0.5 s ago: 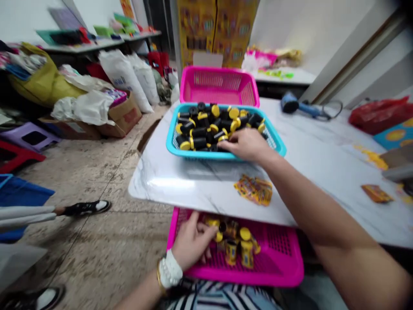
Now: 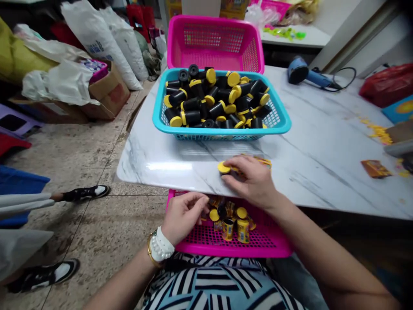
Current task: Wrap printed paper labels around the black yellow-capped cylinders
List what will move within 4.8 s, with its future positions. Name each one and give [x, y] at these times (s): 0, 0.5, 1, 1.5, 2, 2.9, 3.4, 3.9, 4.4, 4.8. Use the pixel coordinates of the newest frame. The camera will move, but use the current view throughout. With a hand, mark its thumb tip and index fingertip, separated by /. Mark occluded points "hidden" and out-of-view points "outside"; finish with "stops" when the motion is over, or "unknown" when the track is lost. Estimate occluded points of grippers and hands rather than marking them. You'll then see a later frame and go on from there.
black yellow-capped cylinder: [227, 170] [228, 174] [228, 174] [228, 174] [228, 174] [229, 175] [243, 191] [236, 195] [232, 211] [223, 215]
printed yellow label: hidden [242, 165] [230, 213] [226, 222] [221, 213] [208, 210] [215, 198] [217, 199] [219, 208] [217, 212]
left hand: [210, 200]/[210, 204] [231, 207]/[232, 208] [231, 218]/[226, 224] [220, 211]/[213, 219] [211, 211]/[209, 217] [208, 209]/[208, 213] [209, 199]/[213, 201] [213, 197]/[214, 202] [212, 204]/[216, 200] [228, 213]/[228, 209]
right hand: [229, 175]/[227, 166] [242, 164]/[240, 166] [241, 215]/[236, 205] [228, 213]/[234, 227] [229, 213]/[227, 220] [223, 190]/[222, 177] [242, 195]/[239, 182] [232, 200]/[236, 191] [228, 220]/[231, 204] [233, 223]/[226, 207]

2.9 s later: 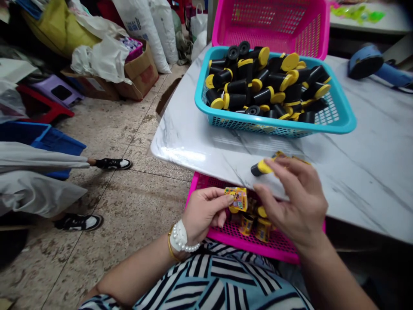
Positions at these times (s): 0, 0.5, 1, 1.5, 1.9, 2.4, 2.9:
black yellow-capped cylinder: [261, 168] [278, 188] [267, 190] [262, 205] [249, 208] [250, 204] [248, 209]
printed yellow label: [236, 199] [246, 189] [247, 190] [249, 199] [245, 203] [249, 203] [245, 206]
left hand: [237, 198]/[234, 202] [240, 189]/[241, 191] [244, 188]/[242, 193] [245, 193]/[243, 191] [261, 206]/[256, 202] [264, 211]/[257, 195] [259, 209]/[250, 207]
right hand: [255, 183]/[257, 169] [282, 191]/[277, 177] [265, 194]/[271, 186] [257, 214]/[266, 197] [261, 218]/[259, 200] [260, 213]/[262, 195] [255, 216]/[252, 201]

